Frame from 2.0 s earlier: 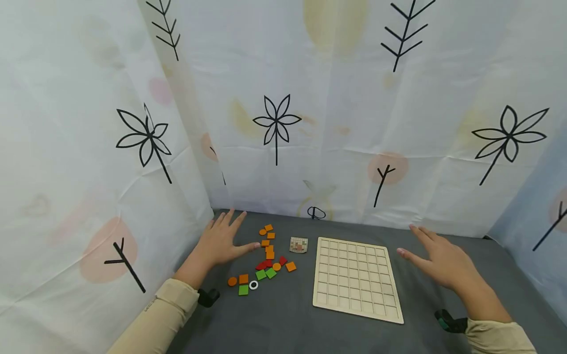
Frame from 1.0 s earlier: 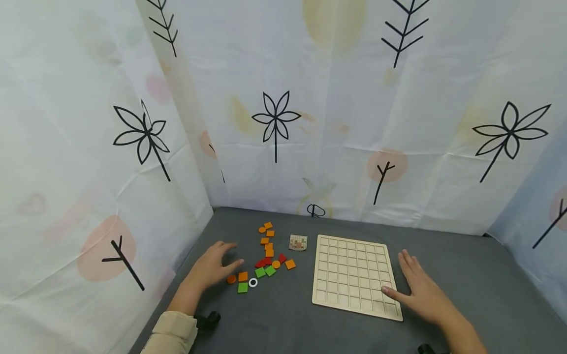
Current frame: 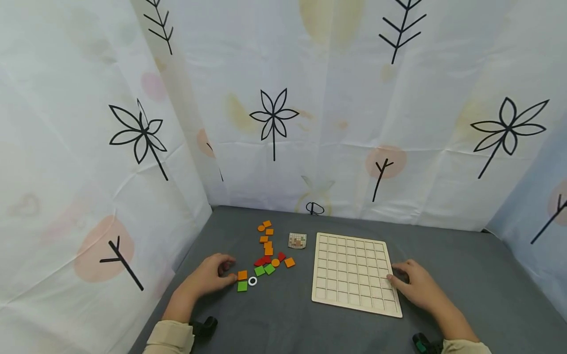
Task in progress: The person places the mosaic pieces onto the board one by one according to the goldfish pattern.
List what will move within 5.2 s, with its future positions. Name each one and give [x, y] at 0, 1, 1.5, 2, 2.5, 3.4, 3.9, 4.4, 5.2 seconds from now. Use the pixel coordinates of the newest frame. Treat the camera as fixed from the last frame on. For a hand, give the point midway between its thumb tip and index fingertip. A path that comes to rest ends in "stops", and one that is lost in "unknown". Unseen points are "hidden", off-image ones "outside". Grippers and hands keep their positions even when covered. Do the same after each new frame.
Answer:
orange round mosaic piece: hidden [232, 279] [243, 272] [267, 263] [298, 254] [323, 251] stops
left hand: [235, 272] [232, 284] [243, 277] [268, 267] [300, 257] [326, 253] [326, 254] [325, 254] [292, 238]

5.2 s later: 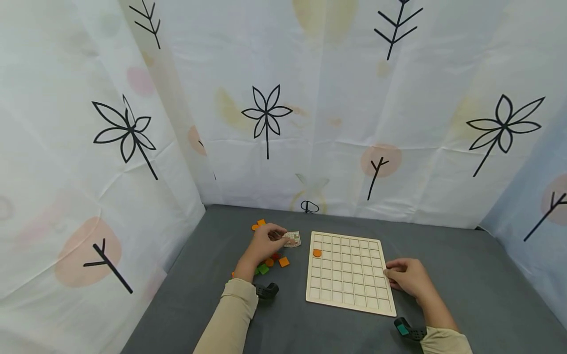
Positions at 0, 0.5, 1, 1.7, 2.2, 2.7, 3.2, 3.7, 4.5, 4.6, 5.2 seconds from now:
orange round mosaic piece: [254, 227] [254, 227] [255, 227] [255, 227] [255, 227] [254, 223] [278, 233] [308, 259] [315, 270] stops
left hand: [286, 238] [255, 227] [252, 225] [255, 227] [255, 229] [254, 225] [280, 236] [310, 261] [318, 272] stops

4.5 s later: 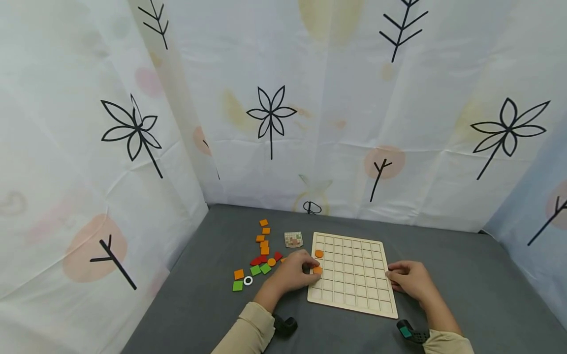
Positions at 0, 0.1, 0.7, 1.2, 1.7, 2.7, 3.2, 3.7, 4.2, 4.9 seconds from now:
orange round mosaic piece: [271, 262] [271, 262] [271, 262] [271, 262] [271, 262] [271, 262] [271, 262] [272, 263] [284, 258] [329, 281]
left hand: [320, 272] [320, 273] [319, 274] [308, 263] [278, 256] [273, 265] [273, 265] [273, 266] [286, 262] [331, 285]

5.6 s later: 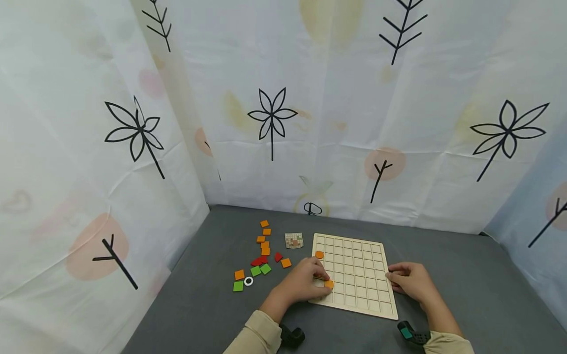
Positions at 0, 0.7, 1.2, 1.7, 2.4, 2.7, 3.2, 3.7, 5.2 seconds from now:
red quarter-circle mosaic piece: [278, 257] [278, 257] [278, 257] [278, 257] [278, 257] [278, 256] [278, 256] [279, 254] [340, 287]
left hand: [331, 288] [330, 287] [330, 287] [311, 267] [279, 256] [279, 259] [280, 258] [281, 258] [343, 290]

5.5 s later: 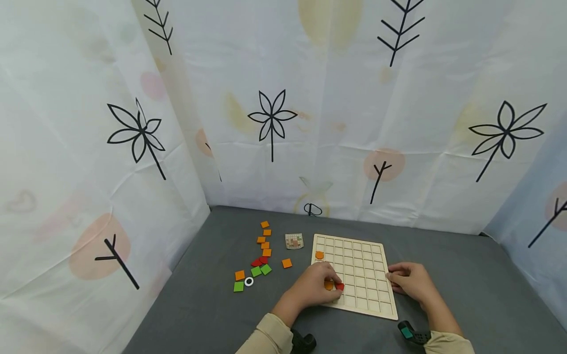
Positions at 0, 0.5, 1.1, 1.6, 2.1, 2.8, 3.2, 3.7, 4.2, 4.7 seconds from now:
black and white eye piece: [249, 281] [249, 281] [249, 281] [249, 281] [249, 281] [249, 281] [249, 281] [248, 280] [258, 270] [317, 265]
left hand: [342, 290] [341, 290] [341, 287] [308, 265] [286, 259] [253, 257] [249, 277] [248, 285] [258, 275] [317, 269]

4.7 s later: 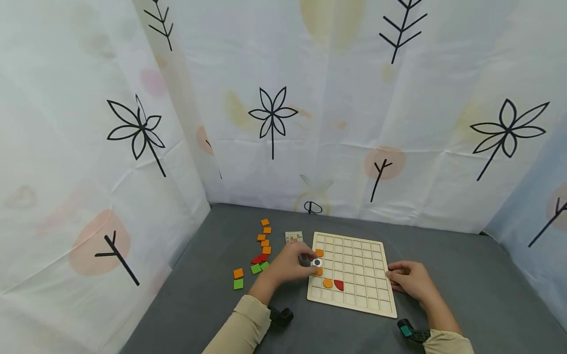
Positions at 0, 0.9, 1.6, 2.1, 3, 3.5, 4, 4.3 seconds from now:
black and white eye piece: [317, 263] [339, 275] stops
orange square mosaic piece: [287, 260] [287, 260] [287, 260] [286, 261] [286, 261] [287, 258] [321, 255] [338, 261]
left hand: [317, 267] [340, 275] [340, 274] [321, 262] [284, 263] [286, 262] [320, 257] [338, 264]

